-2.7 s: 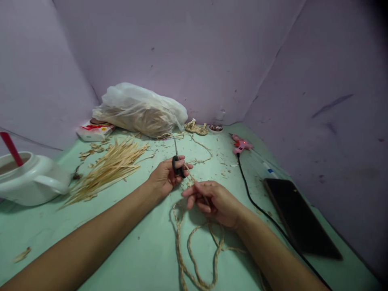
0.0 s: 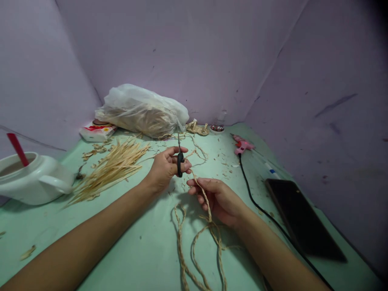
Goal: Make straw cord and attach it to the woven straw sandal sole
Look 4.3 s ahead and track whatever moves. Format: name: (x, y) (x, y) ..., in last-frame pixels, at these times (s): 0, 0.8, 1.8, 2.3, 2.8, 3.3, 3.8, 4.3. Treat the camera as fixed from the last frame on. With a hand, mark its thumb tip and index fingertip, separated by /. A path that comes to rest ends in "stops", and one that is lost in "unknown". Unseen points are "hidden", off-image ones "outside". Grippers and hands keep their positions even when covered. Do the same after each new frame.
black-handled scissors: (180, 155) (194, 170) (178, 155) (174, 160) (169, 151) (178, 152) (174, 146) (178, 147)
twisted straw cord: (209, 212) (218, 205) (212, 207) (207, 211) (205, 214) (212, 215) (209, 208) (203, 216)
left hand: (192, 166)/(185, 152) (183, 181)/(192, 165) (189, 163)/(184, 154) (182, 163)/(179, 161) (178, 161)/(174, 153) (169, 164)/(178, 154) (180, 159)/(176, 150) (182, 160)/(180, 151)
right hand: (196, 180)/(188, 183) (208, 170)/(209, 169) (202, 175)/(204, 175) (192, 191)/(193, 190) (187, 201)/(187, 197) (188, 196)/(188, 197) (203, 186)/(201, 181) (180, 182)/(186, 183)

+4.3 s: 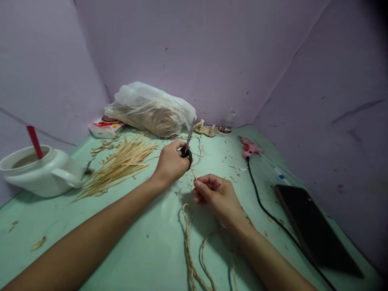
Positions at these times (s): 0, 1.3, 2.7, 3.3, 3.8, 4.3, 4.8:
black-handled scissors: (187, 147) (202, 170) (203, 172) (197, 165) (199, 164) (200, 171) (200, 172)
twisted straw cord: (213, 218) (222, 211) stops
left hand: (191, 161)/(189, 151) (189, 181)/(202, 168) (190, 184)/(202, 182) (187, 177)/(198, 162) (189, 176)/(199, 163) (188, 181)/(200, 166) (188, 182)/(201, 170)
right hand: (190, 182)/(195, 184) (216, 172)/(216, 172) (214, 174)/(214, 175) (217, 173)/(214, 169) (217, 171)/(216, 173) (217, 171)/(215, 173) (216, 171)/(214, 176)

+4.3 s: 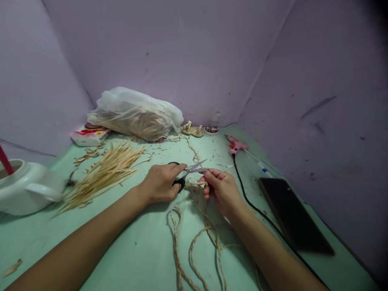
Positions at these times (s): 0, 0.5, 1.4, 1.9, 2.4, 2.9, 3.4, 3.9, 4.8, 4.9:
black-handled scissors: (187, 172) (187, 173) (186, 172) (183, 164) (187, 173) (187, 174) (183, 165) (188, 164) (185, 173) (184, 173)
left hand: (176, 183)/(187, 168) (176, 184)/(189, 171) (174, 181)/(188, 169) (173, 174)/(185, 166) (175, 183)/(186, 168) (174, 182)/(187, 171) (194, 176)/(188, 165) (193, 181)/(191, 164) (174, 183)/(184, 166) (173, 183)/(184, 166)
right hand: (201, 171)/(200, 173) (199, 171)/(199, 176) (199, 173)/(197, 172) (199, 173)/(202, 175) (201, 174)/(204, 175) (203, 173)/(204, 175) (190, 182)/(193, 183) (195, 176)/(194, 177) (201, 172)/(204, 174) (203, 171)/(205, 173)

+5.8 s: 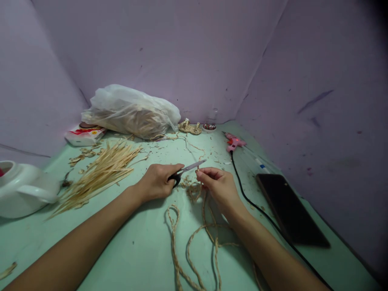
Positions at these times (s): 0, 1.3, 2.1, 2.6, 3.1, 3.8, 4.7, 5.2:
black-handled scissors: (184, 170) (185, 175) (187, 175) (183, 167) (185, 168) (186, 172) (179, 161) (186, 173)
left hand: (171, 179)/(185, 170) (173, 185)/(185, 168) (174, 187)/(189, 174) (174, 179)/(183, 162) (175, 181)/(185, 164) (176, 184)/(186, 168) (176, 175)/(182, 165) (175, 183)/(186, 169)

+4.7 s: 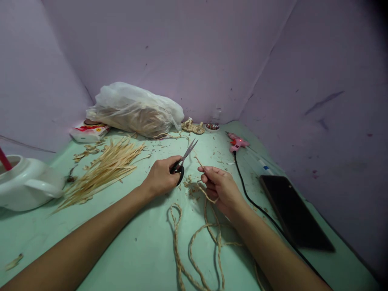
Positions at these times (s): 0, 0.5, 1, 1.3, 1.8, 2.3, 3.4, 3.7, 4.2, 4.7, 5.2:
black-handled scissors: (182, 160) (189, 172) (189, 172) (187, 167) (183, 161) (188, 171) (184, 164) (183, 162) (188, 171) (185, 165) (181, 161)
left hand: (179, 173)/(185, 163) (178, 182)/(189, 168) (175, 183)/(189, 168) (176, 178)/(187, 170) (177, 173)/(184, 163) (176, 181)/(188, 166) (176, 175)/(186, 168) (177, 175)/(186, 165) (177, 182)/(188, 165) (176, 175)/(186, 166) (194, 174)/(187, 162)
right hand: (203, 166)/(199, 170) (202, 169)/(204, 169) (200, 173)/(200, 173) (200, 172)/(201, 172) (198, 172)/(197, 174) (204, 171)/(201, 172) (202, 170)/(202, 169) (201, 170)/(199, 169) (204, 171)/(201, 167) (204, 172)/(199, 166) (187, 182)/(188, 183)

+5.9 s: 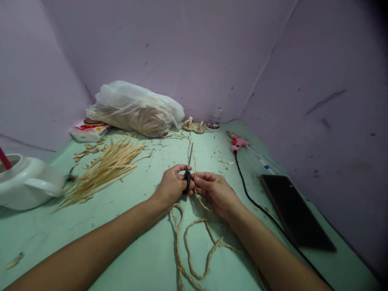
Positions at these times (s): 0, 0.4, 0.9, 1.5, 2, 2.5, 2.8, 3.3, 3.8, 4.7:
black-handled scissors: (189, 170) (190, 169) (191, 172) (184, 163) (188, 168) (190, 171) (190, 171) (186, 165) (188, 171) (185, 164)
left hand: (200, 183)/(193, 170) (183, 181)/(189, 167) (178, 183)/(189, 169) (177, 173)/(185, 165) (180, 180)/(188, 166) (180, 183)/(191, 174) (178, 182)/(192, 177) (179, 176)/(186, 164) (177, 181)/(189, 168) (180, 174)/(187, 168)
right hand: (192, 177)/(193, 178) (199, 173)/(200, 173) (200, 174)/(201, 175) (203, 178)/(201, 173) (205, 167)/(203, 166) (202, 171)/(200, 171) (203, 170)/(202, 168) (204, 176)/(200, 172) (205, 174)/(202, 170) (203, 176)/(205, 177)

